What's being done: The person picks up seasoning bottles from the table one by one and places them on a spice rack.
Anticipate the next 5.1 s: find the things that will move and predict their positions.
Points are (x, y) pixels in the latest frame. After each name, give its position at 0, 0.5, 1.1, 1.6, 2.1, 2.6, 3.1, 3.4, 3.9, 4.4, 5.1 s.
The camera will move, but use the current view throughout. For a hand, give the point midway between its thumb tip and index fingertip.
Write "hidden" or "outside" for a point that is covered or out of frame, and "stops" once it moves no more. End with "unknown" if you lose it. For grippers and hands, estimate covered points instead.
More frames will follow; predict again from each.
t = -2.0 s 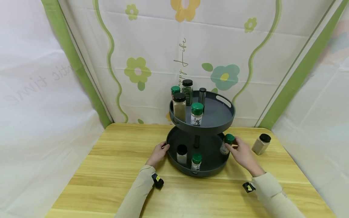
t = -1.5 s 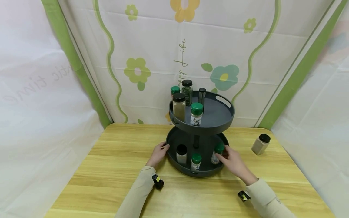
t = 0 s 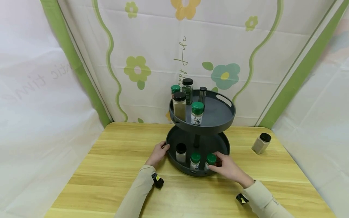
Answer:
right hand: (209, 164) (211, 164) (225, 158) (243, 149) (257, 148) (265, 148) (268, 147) (269, 145) (268, 142) (267, 141) (264, 145)

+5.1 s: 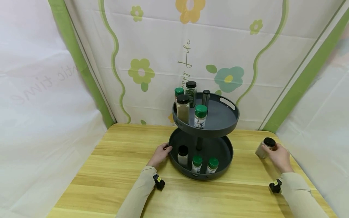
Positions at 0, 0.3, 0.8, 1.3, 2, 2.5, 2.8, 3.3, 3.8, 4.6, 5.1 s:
black-capped jar of beige seasoning: (265, 148) (264, 149) (261, 150) (256, 149) (248, 148) (237, 149) (232, 150) (228, 151) (226, 153) (224, 156) (225, 157)
right hand: (268, 149) (267, 150) (264, 149) (260, 147) (250, 147) (238, 149) (233, 150) (228, 149) (226, 153) (226, 157) (225, 158)

